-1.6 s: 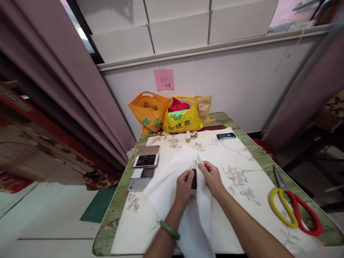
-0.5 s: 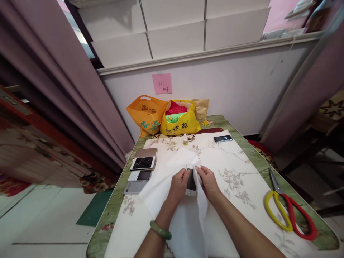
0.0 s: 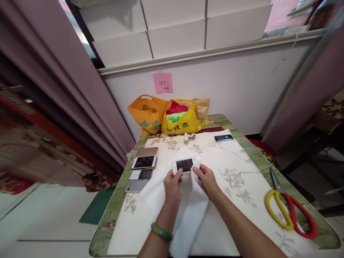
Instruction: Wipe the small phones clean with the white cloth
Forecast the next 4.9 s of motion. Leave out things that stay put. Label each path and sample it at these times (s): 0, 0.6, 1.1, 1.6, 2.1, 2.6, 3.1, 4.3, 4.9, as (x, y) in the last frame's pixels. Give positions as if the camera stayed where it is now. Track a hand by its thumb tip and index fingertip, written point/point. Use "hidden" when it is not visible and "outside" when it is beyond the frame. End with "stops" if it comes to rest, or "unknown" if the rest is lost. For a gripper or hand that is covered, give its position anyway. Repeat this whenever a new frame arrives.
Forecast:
small white phone: (184, 166) (184, 168) (192, 172) (191, 170) (182, 167) (184, 167) (180, 168) (192, 175) (197, 180)
left hand: (183, 170)/(181, 173) (186, 170)/(185, 170) (189, 171)/(188, 166) (194, 179)/(191, 177) (178, 167)/(176, 166) (185, 170)/(180, 164) (181, 169)/(175, 163) (190, 163)/(188, 171) (197, 168)/(193, 176)
right hand: (195, 169)/(193, 168) (195, 169)/(194, 169) (196, 168)/(193, 168) (200, 165)/(197, 164) (190, 174)/(189, 173) (194, 170)/(194, 171) (202, 163)/(197, 166) (196, 167)/(196, 171) (202, 163)/(201, 167)

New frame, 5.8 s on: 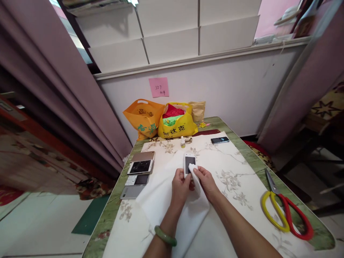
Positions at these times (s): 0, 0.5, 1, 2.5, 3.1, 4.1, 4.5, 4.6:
small white phone: (190, 166) (182, 175) (183, 169) (183, 176) (191, 178) (184, 174) (183, 183) (182, 183)
left hand: (193, 174)/(188, 175) (178, 174)/(177, 175) (183, 172)/(181, 171) (181, 171)/(183, 176) (195, 182)/(191, 183) (185, 180)/(181, 177) (180, 176)/(180, 174) (181, 176)/(181, 175)
right hand: (195, 169)/(194, 173) (195, 171)/(195, 172) (192, 174)/(193, 174) (188, 178)/(194, 184) (199, 167)/(198, 173) (201, 168)/(202, 175) (202, 166)/(195, 169) (200, 168)/(195, 169)

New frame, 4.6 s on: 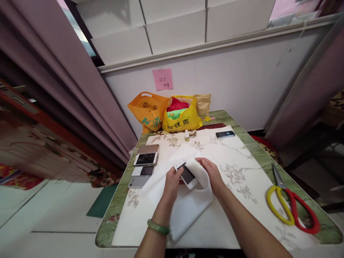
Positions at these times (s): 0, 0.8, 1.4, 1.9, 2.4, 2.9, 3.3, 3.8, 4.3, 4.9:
small white phone: (186, 174) (188, 168) (189, 164) (190, 166) (187, 166) (195, 177) (188, 166) (184, 174) (180, 173) (178, 174)
white cloth: (183, 195) (182, 192) (182, 192) (183, 193) (182, 193) (183, 193) (183, 194) (184, 194) (179, 196) (172, 194)
right hand: (204, 161)/(198, 162) (198, 163)/(200, 170) (201, 161)/(200, 163) (202, 161)/(201, 161) (195, 166)/(193, 166) (197, 165)/(195, 164) (192, 169)/(192, 171) (215, 158)/(209, 163) (204, 164)/(197, 162) (176, 193)/(172, 173)

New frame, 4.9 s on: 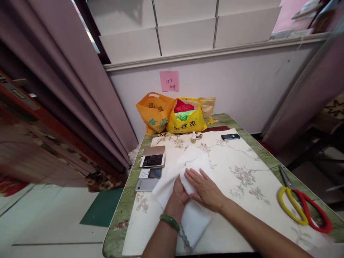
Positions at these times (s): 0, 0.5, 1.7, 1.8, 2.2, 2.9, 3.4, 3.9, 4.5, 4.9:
white cloth: (187, 195) (187, 197) (191, 198) (191, 200) (188, 201) (194, 199) (198, 195) (186, 198) stops
left hand: (188, 170)/(193, 168) (187, 169)/(197, 169) (187, 169)/(197, 169) (185, 169)/(194, 167) (179, 169)/(187, 163) (182, 166)/(192, 163) (185, 167)/(193, 165) (185, 167)/(193, 171) stops
right hand: (190, 194)/(186, 173) (196, 203)/(188, 186) (194, 145)/(194, 142) (192, 148)/(192, 144) (196, 179)/(193, 181) (223, 172)/(227, 172) (239, 173)/(240, 177) (190, 186)/(188, 182) (193, 175)/(191, 177) (194, 188)/(187, 181)

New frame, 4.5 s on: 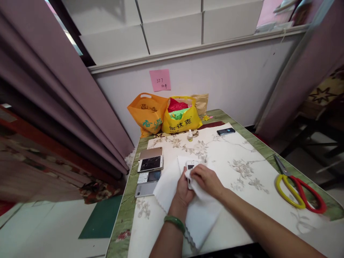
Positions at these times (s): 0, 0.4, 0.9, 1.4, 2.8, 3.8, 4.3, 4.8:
right hand: (194, 175)/(191, 177) (195, 188)/(188, 182) (196, 185)/(189, 173) (191, 188)/(189, 169) (222, 160)/(218, 158) (195, 174)/(192, 173) (194, 172)/(191, 172) (205, 160)/(204, 160)

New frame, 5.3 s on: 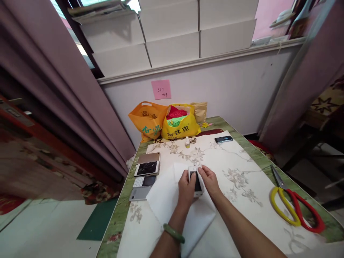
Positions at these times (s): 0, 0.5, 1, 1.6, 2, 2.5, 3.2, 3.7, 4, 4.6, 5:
small white phone: (195, 181) (191, 171) (196, 165) (194, 185) (199, 171) (193, 160) (192, 184) (199, 173) (193, 163) (187, 176) (186, 179)
left hand: (196, 174)/(195, 176) (185, 159)/(186, 169) (188, 161)/(189, 169) (198, 180)/(192, 184) (198, 167)/(195, 176) (193, 160)/(194, 164) (197, 178)/(192, 183) (196, 167)/(196, 175) (189, 161)/(192, 167) (183, 175)/(186, 170) (173, 172)/(186, 169)
right hand: (200, 169)/(197, 170) (196, 170)/(198, 178) (206, 165)/(201, 170) (200, 169)/(202, 177) (205, 166)/(199, 171) (202, 168)/(199, 173) (199, 171)/(201, 177) (205, 166)/(200, 172) (199, 170)/(197, 177) (214, 168)/(207, 166) (206, 172)/(207, 168)

